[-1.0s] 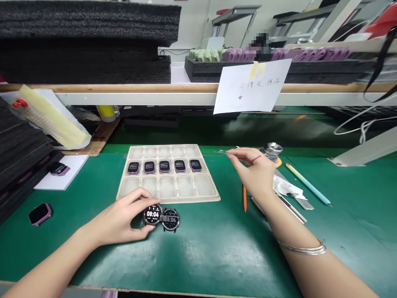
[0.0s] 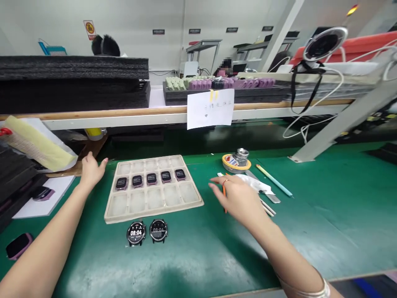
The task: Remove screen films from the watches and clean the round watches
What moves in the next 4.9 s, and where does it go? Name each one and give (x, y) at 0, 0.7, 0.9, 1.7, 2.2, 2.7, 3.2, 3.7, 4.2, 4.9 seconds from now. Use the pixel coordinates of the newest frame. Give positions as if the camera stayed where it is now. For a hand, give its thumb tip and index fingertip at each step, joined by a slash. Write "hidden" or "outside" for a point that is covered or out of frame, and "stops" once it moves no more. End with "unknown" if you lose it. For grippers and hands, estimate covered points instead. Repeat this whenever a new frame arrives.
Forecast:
round black smartwatch: (136, 233) hidden hidden hidden hidden hidden hidden hidden hidden (128, 232)
round black smartwatch: (159, 230) (159, 229) (162, 230) (167, 232) (166, 234) (167, 236) (166, 234) stops
orange plastic pry stick: (225, 197) (230, 162) (263, 148) (258, 156) (215, 248) (192, 244) (188, 228) (179, 229) (184, 227) (264, 159)
left hand: (108, 157)/(95, 149) (163, 241)/(166, 220) (166, 243)/(169, 217) (171, 249)/(168, 221) (170, 251)/(164, 225) (171, 253)/(169, 228) (168, 249)/(168, 224) (169, 249)/(168, 224) (168, 250)/(168, 223) (137, 237)/(151, 222)
right hand: (212, 184)/(211, 185) (225, 163)/(224, 160) (259, 140)/(252, 139) (238, 151)/(239, 154) (190, 235)/(190, 239) (181, 237)/(177, 241) (174, 226)/(174, 235) (173, 225)/(173, 237) (172, 225)/(174, 237) (248, 157)/(239, 159)

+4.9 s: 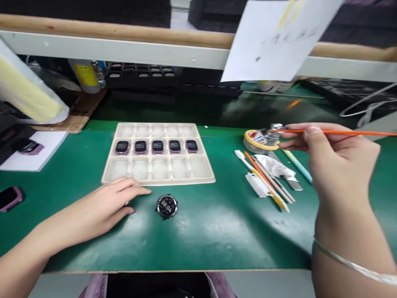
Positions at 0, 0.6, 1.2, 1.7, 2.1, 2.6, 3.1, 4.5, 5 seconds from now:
round black smartwatch: (166, 206) (169, 211) stops
orange plastic pry stick: (338, 132) (309, 132) (198, 234) (207, 226) (194, 215) (206, 224) (201, 228) (205, 200) (195, 215)
left hand: (137, 207)/(153, 193) (171, 222)/(171, 199) (175, 218)/(165, 210) (178, 221)/(166, 210) (177, 221)/(166, 210) (178, 222)/(165, 211) (177, 219)/(165, 213) (171, 223)/(170, 198) (178, 220)/(168, 203)
right hand: (299, 129)/(284, 131) (297, 131)/(286, 130) (185, 220)/(186, 232) (182, 210)/(183, 221) (180, 209)/(182, 220) (180, 209)/(184, 221) (183, 217)/(186, 230) (181, 198)/(181, 201) (181, 207)/(182, 220)

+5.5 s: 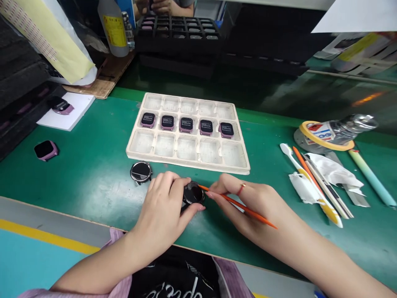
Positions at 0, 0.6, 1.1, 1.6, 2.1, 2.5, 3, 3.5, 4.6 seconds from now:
orange plastic pry stick: (238, 206) (235, 205) (239, 216) (247, 215) (250, 208) (249, 199) (233, 203) (228, 194) (259, 181)
left hand: (198, 202)/(191, 181) (199, 202)/(190, 182) (199, 202)/(189, 181) (197, 203)/(193, 181) (195, 202)/(194, 180) (195, 202)/(195, 181) (197, 202)/(194, 182) (195, 202)/(192, 175) (189, 200)/(189, 176)
right hand: (212, 188)/(214, 203) (211, 190)/(215, 204) (209, 192)/(214, 205) (218, 197)/(219, 201) (218, 194)/(217, 198) (220, 194)/(218, 195) (214, 193)/(213, 203) (210, 190)/(214, 199) (225, 180)/(233, 183)

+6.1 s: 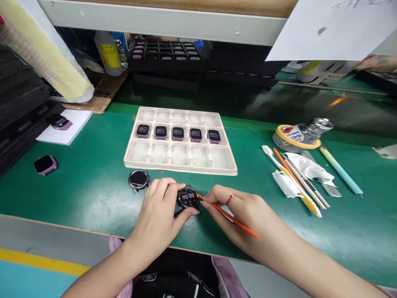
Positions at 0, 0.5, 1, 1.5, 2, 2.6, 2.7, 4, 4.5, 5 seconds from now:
orange plastic pry stick: (228, 217) (231, 214) (236, 199) (224, 208) (236, 196) (230, 190) (234, 190) (223, 195) (223, 194) (231, 205)
left hand: (194, 207)/(187, 188) (195, 207)/(187, 187) (195, 207)/(186, 189) (196, 208)/(186, 188) (193, 207)/(187, 188) (187, 206)/(186, 180) (191, 210)/(187, 180) (192, 206)/(187, 187) stops
right hand: (208, 199)/(207, 211) (207, 195)/(205, 205) (211, 194)/(213, 204) (202, 195)/(203, 206) (209, 190)/(208, 193) (204, 189)/(205, 192) (205, 186)/(206, 191) (200, 190)/(207, 199) (198, 189)/(205, 198) (205, 196)/(205, 202)

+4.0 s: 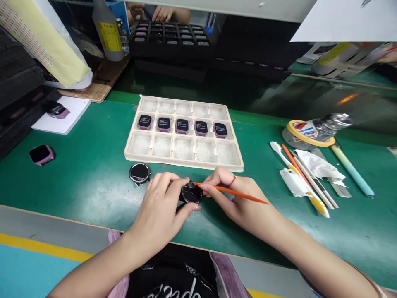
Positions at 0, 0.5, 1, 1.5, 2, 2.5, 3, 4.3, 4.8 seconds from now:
orange plastic pry stick: (231, 193) (231, 192) (240, 203) (236, 201) (226, 193) (239, 218) (239, 220) (214, 182) (214, 185)
right hand: (206, 187)/(213, 196) (203, 185)/(211, 195) (211, 193)/(210, 200) (208, 192)/(211, 201) (209, 191)/(213, 200) (212, 196)/(216, 210) (214, 201)/(218, 216) (203, 188)/(201, 187) (199, 191)/(200, 192)

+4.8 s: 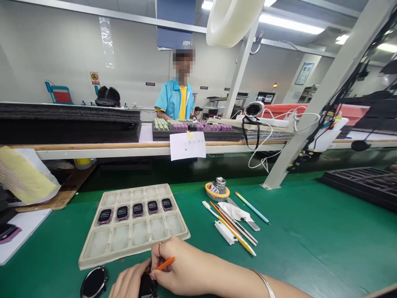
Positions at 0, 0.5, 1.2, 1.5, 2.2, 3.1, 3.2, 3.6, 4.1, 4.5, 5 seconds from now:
orange plastic pry stick: (164, 265) (160, 276) (175, 278) (175, 274) (171, 260) (174, 268) (176, 276) outside (177, 248) (176, 252) outside
right hand: (154, 278)/(154, 279) (153, 280)/(155, 283) (155, 273)/(159, 286) (153, 275)/(159, 285) (149, 269)/(156, 276) (157, 270)/(161, 280) (157, 275)/(159, 288) (158, 291)/outside (161, 262)/(164, 267) (169, 262)/(169, 233) outside

